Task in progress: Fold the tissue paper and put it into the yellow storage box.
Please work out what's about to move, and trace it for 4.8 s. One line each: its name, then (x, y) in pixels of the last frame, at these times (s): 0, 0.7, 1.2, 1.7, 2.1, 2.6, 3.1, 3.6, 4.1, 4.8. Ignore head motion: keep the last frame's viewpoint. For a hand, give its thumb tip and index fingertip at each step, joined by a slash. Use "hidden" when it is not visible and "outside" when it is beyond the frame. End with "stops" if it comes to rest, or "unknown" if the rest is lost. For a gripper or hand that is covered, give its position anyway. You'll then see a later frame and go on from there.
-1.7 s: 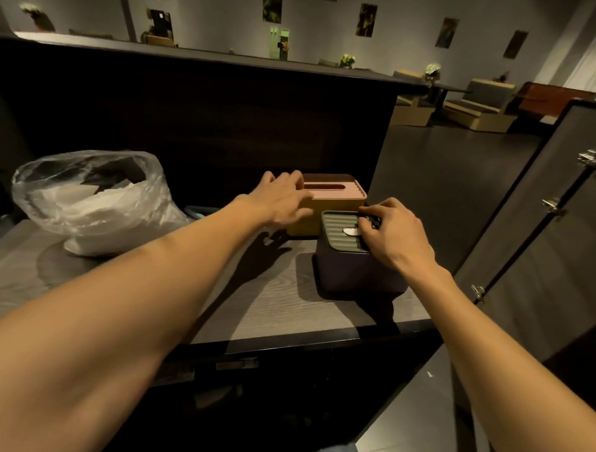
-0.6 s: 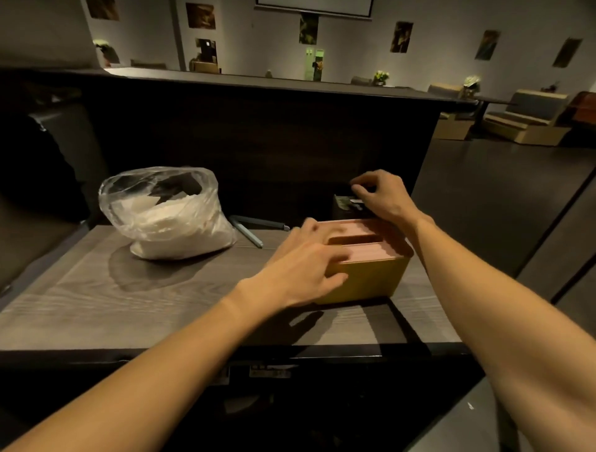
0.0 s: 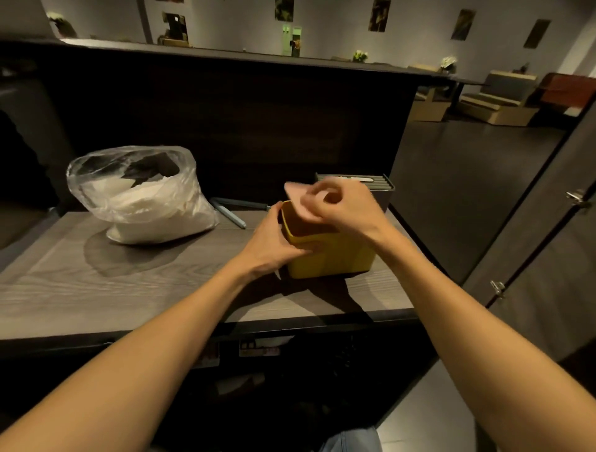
yellow storage box: (328, 247) (314, 240) (313, 232) stops
pink slotted lid: (321, 202) (399, 254) (386, 252) stops
clear plastic bag of tissues: (142, 196) (142, 196) (142, 196) (146, 201) (152, 202) (160, 207) (167, 209) (158, 206) (158, 197) (158, 197)
stack of white tissues: hidden hidden hidden hidden hidden hidden (152, 209) (152, 201) (167, 232) (126, 230)
left hand: (321, 249)/(296, 204) (306, 249)/(280, 203) (249, 185)/(253, 181) (154, 210)/(133, 165) (118, 175)/(88, 167) (88, 195)/(79, 170) (162, 243)/(131, 204) (127, 233)/(95, 198) (147, 224)/(164, 229) (89, 210)/(119, 206)
right hand: (304, 195)/(305, 193) (360, 250)/(359, 245) (344, 178)/(345, 179) (158, 191)/(143, 171) (152, 190)/(146, 165) (145, 199)/(125, 180) (160, 211)/(176, 183) (151, 205)/(159, 199) (158, 239)/(168, 207) (167, 248)/(163, 231)

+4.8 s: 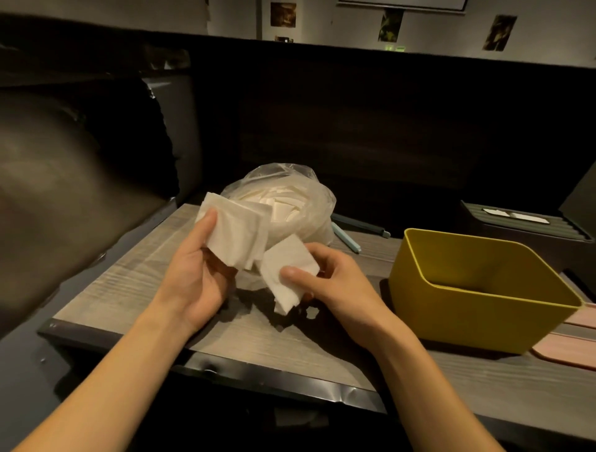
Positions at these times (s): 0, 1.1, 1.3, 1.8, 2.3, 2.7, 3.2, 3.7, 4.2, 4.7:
stack of white tissues: (247, 238) (248, 254) (247, 256) (251, 261) (254, 258) (261, 257) (268, 251) (261, 256) (299, 263) (293, 270)
left hand: (216, 209)/(242, 209) (247, 224)/(277, 223) (241, 229)/(268, 229) (248, 232)/(266, 233) (248, 230)/(274, 231) (267, 244)/(272, 226) (263, 238)/(277, 226) (253, 226)/(285, 228) (281, 272)/(282, 240) (277, 291)/(270, 222)
right hand: (286, 269)/(283, 245) (255, 223)/(265, 204) (290, 205)/(274, 182) (251, 207)/(238, 202) (315, 129)/(303, 131) (293, 232)/(289, 224) (319, 231)/(315, 230) (283, 247)/(294, 238) (319, 262)/(319, 249) (291, 289)/(314, 227)

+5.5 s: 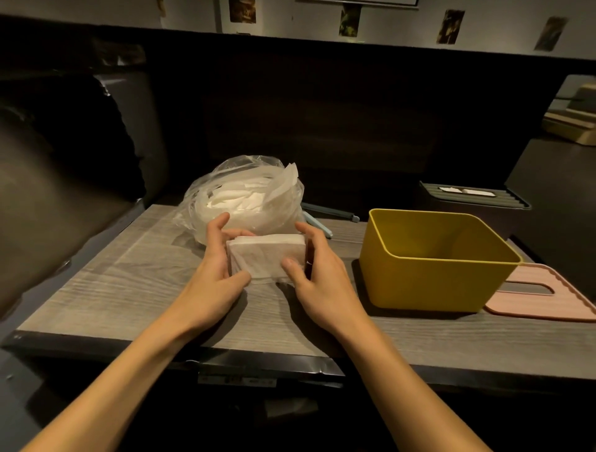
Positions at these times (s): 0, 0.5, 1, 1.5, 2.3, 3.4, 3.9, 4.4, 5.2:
clear plastic bag of tissues: (242, 199) (242, 199) (242, 199) (242, 199) (242, 199) (243, 208) (249, 212) (249, 208) (235, 185)
stack of white tissues: (267, 256) (271, 259) (362, 206) (395, 232) (383, 255) hidden hidden hidden hidden
stack of white tissues: hidden hidden hidden hidden hidden hidden hidden (230, 193) (272, 154)
left hand: (254, 272)/(235, 215) (254, 257)/(230, 207) (342, 195)/(318, 132) (390, 197)/(411, 163) (383, 209)/(401, 200) (218, 188)/(227, 149) (222, 219)/(206, 170) (217, 208)/(190, 175) (268, 206)/(268, 200)
right hand: (284, 259)/(295, 217) (294, 254)/(290, 238) (386, 200)/(386, 168) (415, 250)/(406, 242) (419, 266)/(394, 253) (261, 187)/(238, 182) (246, 197)/(238, 173) (233, 199)/(239, 184) (274, 142)/(279, 150)

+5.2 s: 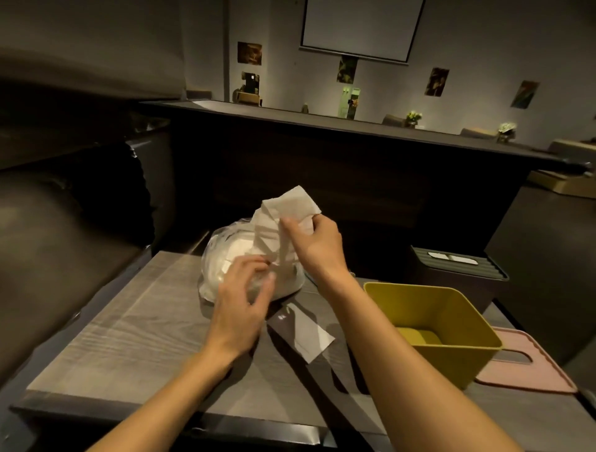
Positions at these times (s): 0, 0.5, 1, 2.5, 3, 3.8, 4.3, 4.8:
stack of white tissues: (282, 224) (258, 293) (263, 297) (257, 303) (261, 301) (263, 295) (251, 294) (267, 308)
left hand: (277, 276)/(276, 267) (265, 283)/(276, 266) (270, 307)/(272, 271) (270, 303)/(267, 274) (266, 305)/(265, 279) (268, 308)/(258, 280) (223, 265)/(258, 264) (279, 315)/(267, 286)
right hand: (285, 215)/(287, 219) (271, 257)/(266, 257) (296, 259)/(297, 243) (277, 275)/(284, 262) (285, 270)/(283, 261) (303, 258)/(295, 258) (280, 270)/(273, 278) (278, 275)/(275, 275)

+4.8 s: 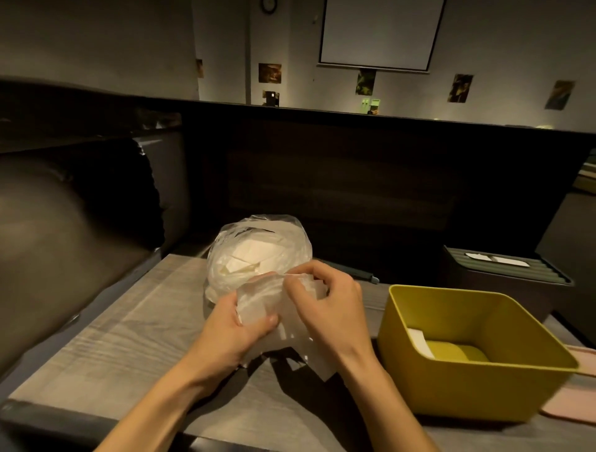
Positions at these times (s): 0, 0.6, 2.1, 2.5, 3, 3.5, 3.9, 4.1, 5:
stack of white tissues: (275, 312) (262, 314) (259, 308) (284, 308) (284, 298) (282, 318) (286, 326) stops
single white tissue: (319, 362) (319, 362) (313, 312) hidden hidden hidden hidden hidden hidden
left hand: (288, 320)/(275, 288) (245, 272)/(278, 268) (254, 295)/(266, 287) (277, 290)/(298, 283) (276, 300)/(283, 282) (274, 331)/(249, 269) (262, 340)/(247, 273) (263, 332)/(239, 270) (272, 340)/(250, 276)
right hand: (287, 274)/(283, 274) (283, 272)/(280, 265) (331, 274)/(326, 271) (289, 274)/(311, 244) (296, 308)/(305, 286) (297, 341)/(315, 280) (292, 344)/(320, 268) (296, 332)/(321, 267) (308, 327)/(324, 269)

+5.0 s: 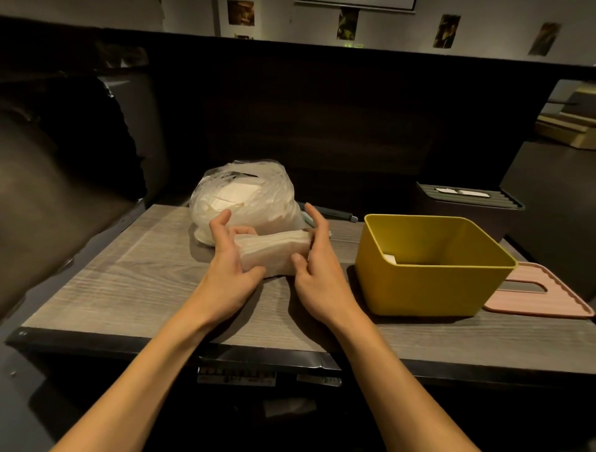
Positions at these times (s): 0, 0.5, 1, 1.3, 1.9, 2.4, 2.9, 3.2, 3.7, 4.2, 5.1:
stack of white tissues: (272, 253) (273, 255) (274, 251) (275, 252) (267, 251) (377, 186) (405, 227) (392, 249) (400, 255) (392, 254) (392, 254)
left hand: (261, 269)/(237, 212) (260, 258)/(237, 211) (261, 255)/(227, 204) (256, 257)/(232, 214) (254, 254)/(238, 226) (350, 183)/(345, 161) (397, 204)/(409, 165) (404, 233)/(412, 213) (391, 241)/(395, 228) (401, 230)/(401, 229) (238, 218)/(225, 180)
right hand: (294, 255)/(306, 201) (297, 250)/(303, 218) (288, 250)/(294, 226) (299, 247)/(304, 223) (297, 244)/(296, 226) (405, 185)/(401, 168) (429, 248)/(421, 237) (420, 262)/(399, 248) (430, 262)/(416, 259) (419, 239)/(408, 239) (253, 215)/(252, 175)

